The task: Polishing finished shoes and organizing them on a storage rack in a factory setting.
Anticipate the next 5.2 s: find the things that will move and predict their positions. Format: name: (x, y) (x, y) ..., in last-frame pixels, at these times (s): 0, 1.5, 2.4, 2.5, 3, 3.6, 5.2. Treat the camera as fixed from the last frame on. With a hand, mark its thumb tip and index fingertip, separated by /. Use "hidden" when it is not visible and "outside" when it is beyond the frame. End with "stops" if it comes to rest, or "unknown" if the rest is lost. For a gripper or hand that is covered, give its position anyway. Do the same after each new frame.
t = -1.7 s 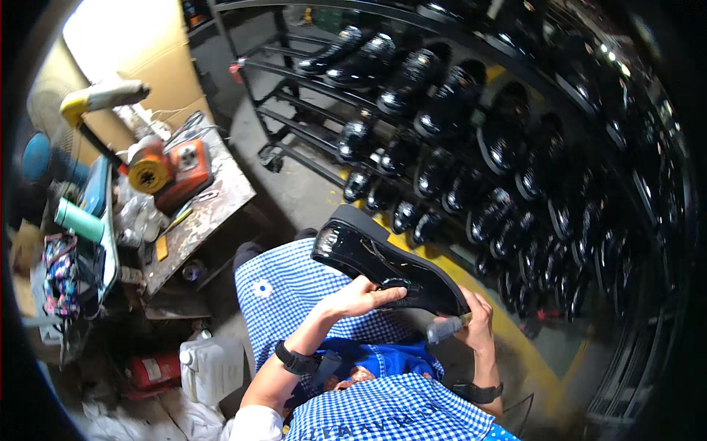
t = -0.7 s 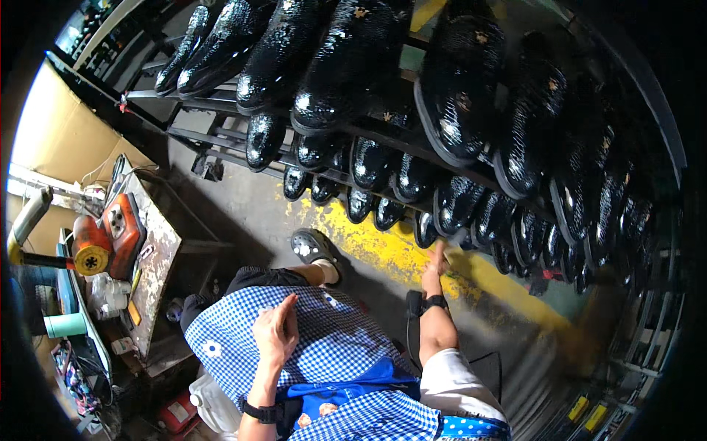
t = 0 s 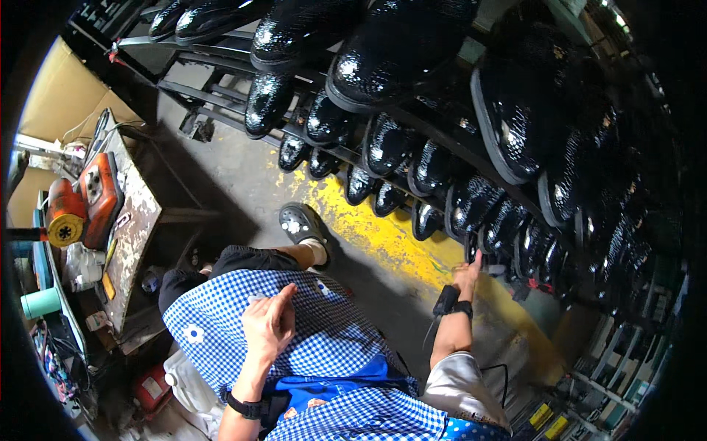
gray-tipped polishing brush: (486, 269) (399, 269) (469, 318) (470, 316) (484, 274) (501, 281) (289, 308)
glossy black loafer: (472, 245) (263, 357) (461, 287) (465, 285) (456, 235) stops
glossy black loafer: hidden hidden hidden hidden hidden (488, 255) (191, 303)
left hand: (286, 305)/(294, 285) (203, 331)/(220, 320) (295, 303)/(285, 273) (295, 303)/(287, 274) (301, 296)/(306, 270) (306, 298)/(316, 276) (160, 308)/(188, 281)
right hand: (483, 252)/(468, 257) (380, 315)/(379, 265) (454, 314)/(448, 326) (457, 310)/(450, 324) (469, 270)/(469, 270) (497, 257)/(486, 267) (299, 339)/(294, 309)

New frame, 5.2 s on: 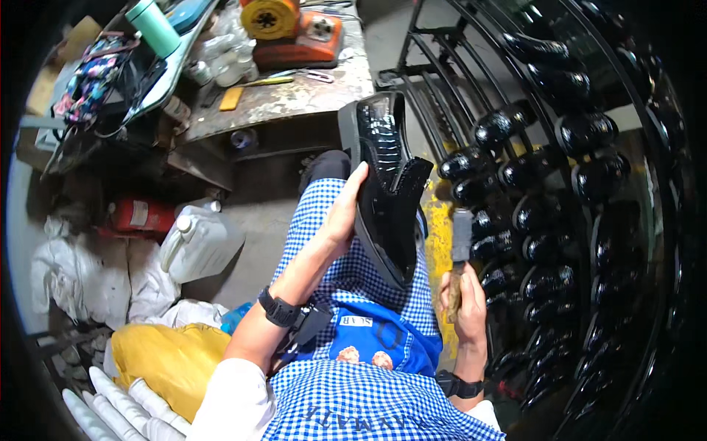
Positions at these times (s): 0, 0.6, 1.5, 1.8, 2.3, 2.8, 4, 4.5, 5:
gray-tipped polishing brush: (460, 251) (408, 243) (395, 236) (407, 194) (383, 204) (395, 245) (391, 218) (389, 235) (385, 213)
left hand: (362, 164)/(390, 171) (360, 148)/(387, 169) (357, 157)/(369, 167) (356, 159)/(370, 166) (351, 158)/(368, 165) stops
right hand: (458, 275)/(447, 256) (424, 275)/(425, 250) (413, 281)/(405, 251) (419, 238)/(419, 211) (409, 246)/(400, 219) (419, 284)/(405, 256) (420, 255)/(411, 229) (424, 256)/(410, 234) (424, 245)/(407, 223)

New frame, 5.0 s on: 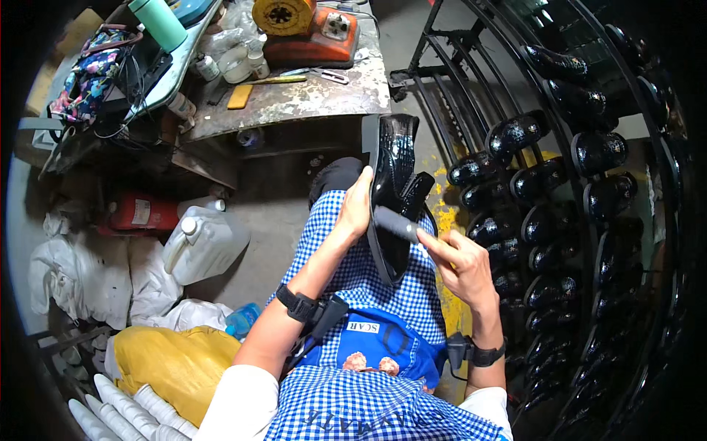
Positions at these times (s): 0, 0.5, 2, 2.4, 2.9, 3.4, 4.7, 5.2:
gray-tipped polishing brush: (402, 227) (412, 263) (486, 256) (453, 245) (452, 294) (442, 310) (472, 349) (468, 351)
glossy black loafer: (394, 194) (395, 193) (392, 195) (393, 201) (471, 218) (462, 245) (503, 339) (504, 343)
left hand: (366, 169)/(386, 176) (367, 169)/(381, 170) (368, 173)/(385, 169) (344, 182)/(388, 177) (379, 211)/(383, 183) (435, 258)/(418, 259) (443, 264)/(448, 259) (453, 278)/(460, 272)
right hand: (439, 260)/(425, 239) (445, 285)/(428, 266) (470, 288)/(482, 262) (446, 274)/(424, 253) (432, 298)/(457, 269) (445, 311)/(476, 283) (492, 346)/(486, 345) (482, 367)/(479, 365)

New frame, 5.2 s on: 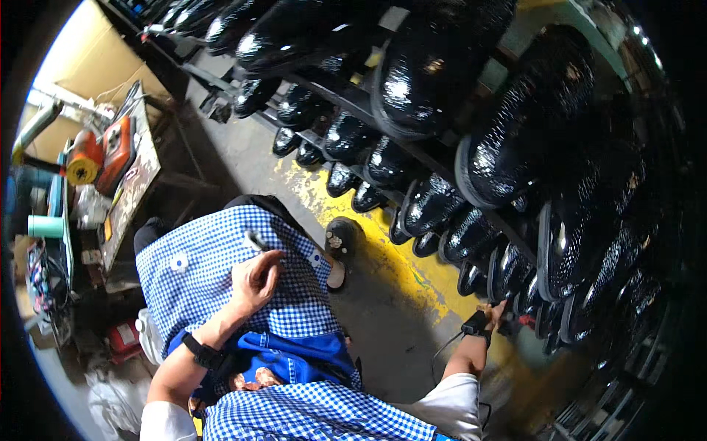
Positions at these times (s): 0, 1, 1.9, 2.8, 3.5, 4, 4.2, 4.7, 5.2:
gray-tipped polishing brush: (439, 302) (404, 327) (245, 229) (102, 79) (96, 68) (114, 93) (109, 96) (114, 96) (202, 175)
glossy black loafer: (499, 298) (362, 265) (169, 244) (86, 107) (81, 100) (87, 106) (82, 110) (85, 110) (162, 175)
left hand: (269, 266)/(275, 255) (224, 252)/(234, 245) (122, 249)/(135, 231) (137, 264)/(137, 253) (134, 267)/(133, 256) (134, 267)/(134, 256) (135, 267)/(134, 256) (136, 267)/(135, 257) (117, 263)/(127, 249)
right hand: (494, 295)/(491, 294) (391, 339)/(394, 329) (227, 260)/(238, 237) (95, 108)/(106, 86) (89, 99)/(98, 78) (106, 119)/(109, 91) (98, 116)/(101, 99) (108, 126)/(109, 97) (203, 181)/(196, 190)

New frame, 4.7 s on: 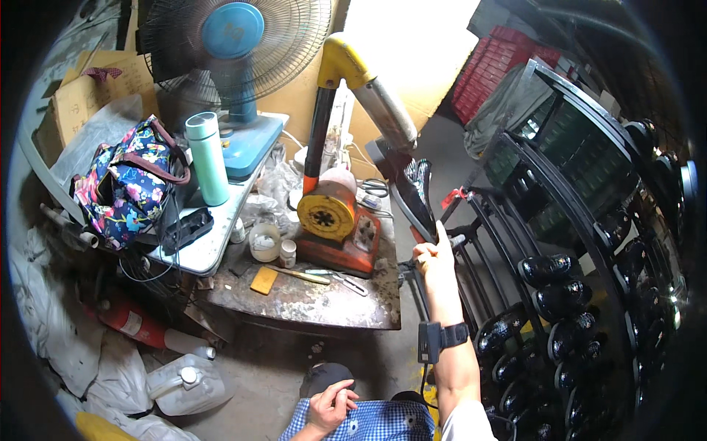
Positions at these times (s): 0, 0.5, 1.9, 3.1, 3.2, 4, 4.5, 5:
gray-tipped polishing brush: (453, 244) (465, 383) outside (491, 384) (495, 374) (503, 374) (442, 440) (464, 430)
glossy black loafer: (405, 187) (412, 339) outside hidden hidden hidden hidden hidden
glossy black loafer: (500, 329) (500, 329) (500, 329) (500, 329) (500, 329) (453, 380) (426, 410) (370, 416)
left hand: (341, 391)/(350, 383) (325, 371)/(331, 359) (408, 433)/(409, 433) (407, 437)/(413, 438) (408, 437)/(414, 439) (398, 424)/(403, 424) (412, 412)/(386, 383) (346, 411)/(365, 397)
right hand: (420, 250)/(436, 226) (459, 386)/(447, 385) outside (485, 395)/(495, 384) (493, 382)/(504, 369) (468, 392)/(471, 385) (434, 433)/(429, 421) (431, 437)/(437, 420)

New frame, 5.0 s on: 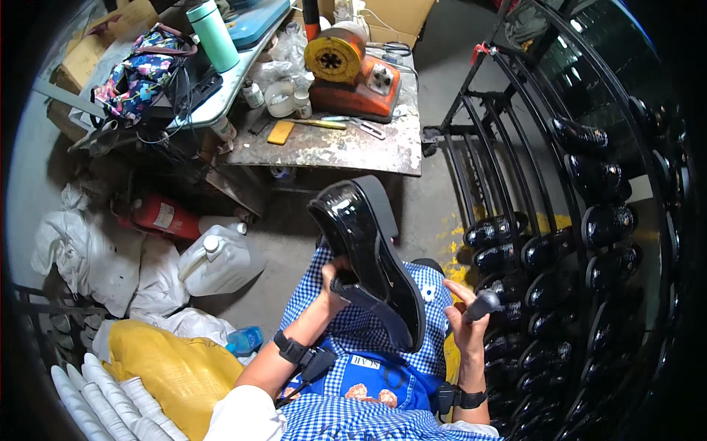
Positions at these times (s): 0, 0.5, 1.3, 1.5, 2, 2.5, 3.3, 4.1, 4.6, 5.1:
gray-tipped polishing brush: (479, 308) (438, 290) (536, 213) (546, 227) (544, 245) (520, 304) (497, 310) (521, 302) (547, 270) (551, 277)
glossy black loafer: (370, 262) (383, 247) (532, 190) stops
glossy black loafer: (547, 248) (547, 248) (547, 248) (547, 248) (510, 269) (483, 272) (373, 263) (516, 271) (549, 219) (549, 219)
glossy black loafer: (551, 289) (551, 289) (551, 289) (551, 289) (551, 289) (551, 289) (551, 289) (551, 289) (551, 289) (518, 298)
left hand: (351, 261)/(375, 249) (346, 253)/(363, 252) (371, 244)/(380, 239) (364, 244)/(374, 239) (372, 245)/(380, 242) (373, 247)/(382, 242) (345, 263)/(378, 259) (368, 258)/(371, 230) (367, 260)/(375, 241) (375, 264)/(383, 249)
right hand: (441, 309)/(450, 287) (411, 318)/(435, 275) (522, 216)/(525, 222) (537, 230)/(545, 231) (521, 260)/(526, 257) (475, 299)/(481, 294) (451, 306)/(456, 285) (498, 291)/(508, 288) (526, 260)/(535, 263) (538, 291)/(544, 289)

